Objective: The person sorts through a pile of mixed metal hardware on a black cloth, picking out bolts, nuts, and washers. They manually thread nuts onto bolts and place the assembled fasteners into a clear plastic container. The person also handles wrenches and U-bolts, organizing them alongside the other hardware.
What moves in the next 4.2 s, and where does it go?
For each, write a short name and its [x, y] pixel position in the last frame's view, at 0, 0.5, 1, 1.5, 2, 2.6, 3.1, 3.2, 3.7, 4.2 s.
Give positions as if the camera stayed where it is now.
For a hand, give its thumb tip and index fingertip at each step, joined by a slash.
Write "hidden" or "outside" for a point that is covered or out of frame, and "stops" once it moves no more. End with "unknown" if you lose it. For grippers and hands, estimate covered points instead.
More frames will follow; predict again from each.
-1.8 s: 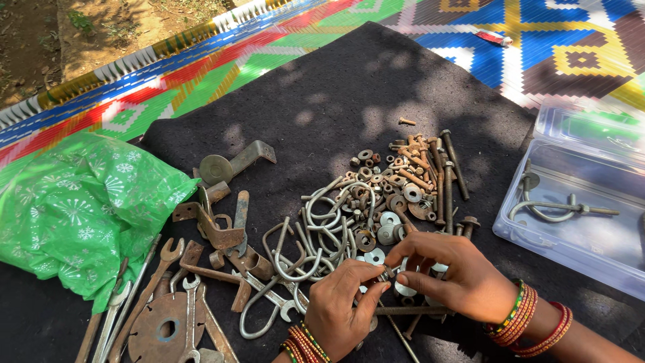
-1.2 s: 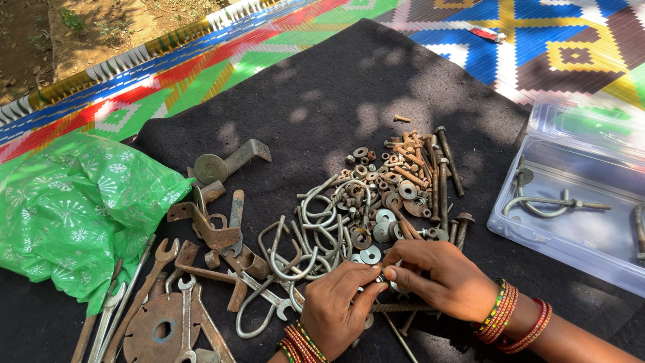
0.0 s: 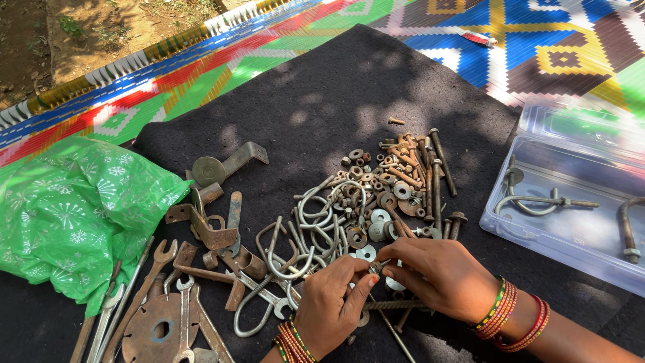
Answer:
right hand: [387, 276]/[380, 258] [383, 283]/[386, 276] [379, 272]/[390, 277] [388, 279]/[378, 263] [388, 281]/[378, 263] [388, 284]/[387, 269] [385, 283]/[380, 270] [385, 284]/[384, 273] stops

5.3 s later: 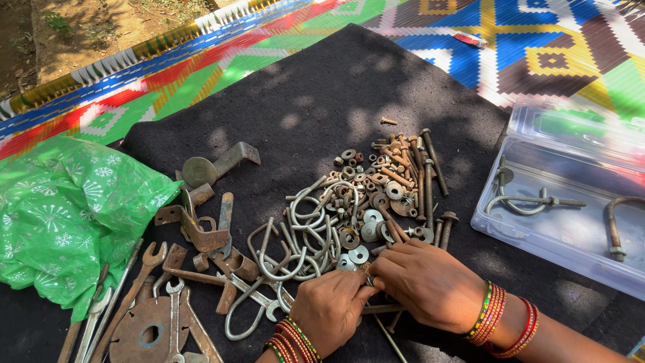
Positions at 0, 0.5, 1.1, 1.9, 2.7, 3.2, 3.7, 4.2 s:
small silver bolt with nut: [369, 279] [387, 281] [565, 145] [526, 162] [527, 159] [533, 151] stops
clear plastic container with hinged lid: [571, 196] [571, 196] [571, 196] [571, 196] [571, 196] [571, 196] [571, 196] [600, 198]
left hand: [372, 288]/[361, 282] [377, 288]/[369, 278] [380, 285]/[374, 279] [379, 290]/[372, 284] stops
right hand: [377, 290]/[380, 280] [385, 277]/[396, 274] [539, 142]/[538, 140] [529, 175]/[530, 173] [539, 182]/[514, 168] [546, 167]/[524, 158] [495, 181]/[501, 176] [496, 235]/[501, 218]

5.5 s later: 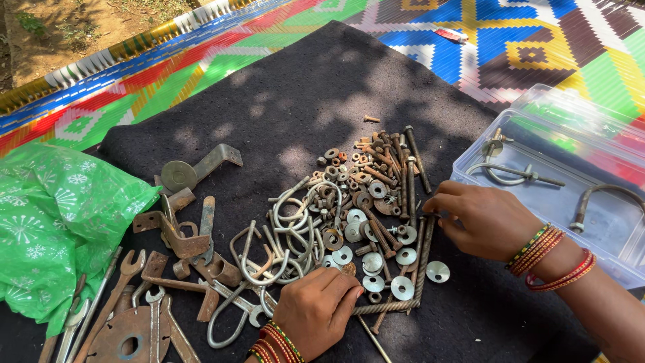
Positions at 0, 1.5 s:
long rusty bolt with flanged head: [425, 254] [432, 207]
right hand: [442, 223]/[423, 211] [447, 193]/[442, 163]

